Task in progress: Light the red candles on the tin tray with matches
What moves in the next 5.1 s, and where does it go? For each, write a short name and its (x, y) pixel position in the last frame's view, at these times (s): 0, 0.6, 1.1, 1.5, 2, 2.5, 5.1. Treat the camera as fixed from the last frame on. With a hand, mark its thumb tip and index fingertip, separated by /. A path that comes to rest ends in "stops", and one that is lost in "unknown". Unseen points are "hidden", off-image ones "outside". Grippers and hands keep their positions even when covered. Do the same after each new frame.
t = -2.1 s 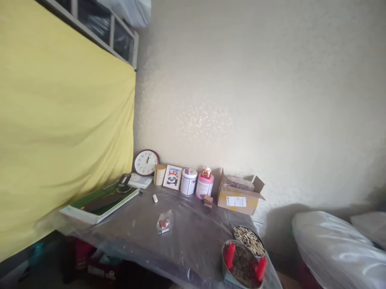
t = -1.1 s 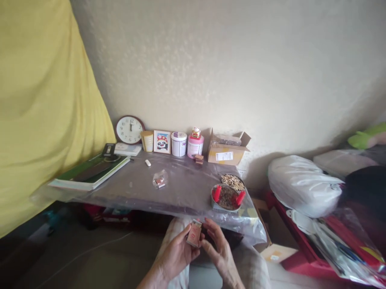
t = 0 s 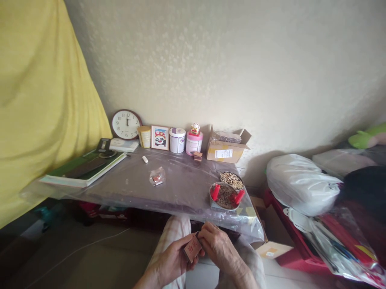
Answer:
small reddish-brown matchbox: (193, 248) (192, 249) (194, 249) (194, 244) (195, 234) (195, 230) (201, 226)
left hand: (193, 234)/(200, 242) (194, 234)/(200, 242) (193, 235)/(201, 236) (191, 231)/(198, 224) (191, 223)/(197, 217) (190, 221)/(197, 215) (199, 230)/(201, 222)
right hand: (201, 238)/(198, 245) (202, 238)/(200, 245) (205, 237)/(203, 244) (211, 227)/(208, 230) (217, 224)/(215, 223) (196, 243)/(203, 217) (216, 231)/(213, 225)

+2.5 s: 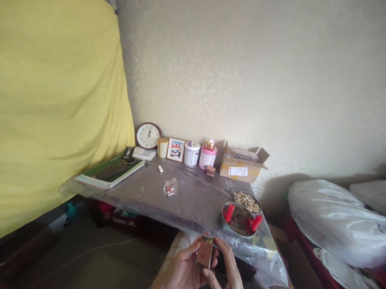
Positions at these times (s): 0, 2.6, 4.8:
small reddish-brown matchbox: (205, 252) (212, 249) (207, 240)
wooden matchstick: hidden (221, 246) (246, 227)
left hand: (200, 241)/(208, 235) (209, 252)/(212, 243) (207, 239)/(209, 239)
right hand: (205, 268)/(214, 238) (228, 258)/(225, 249) (250, 238)/(250, 235)

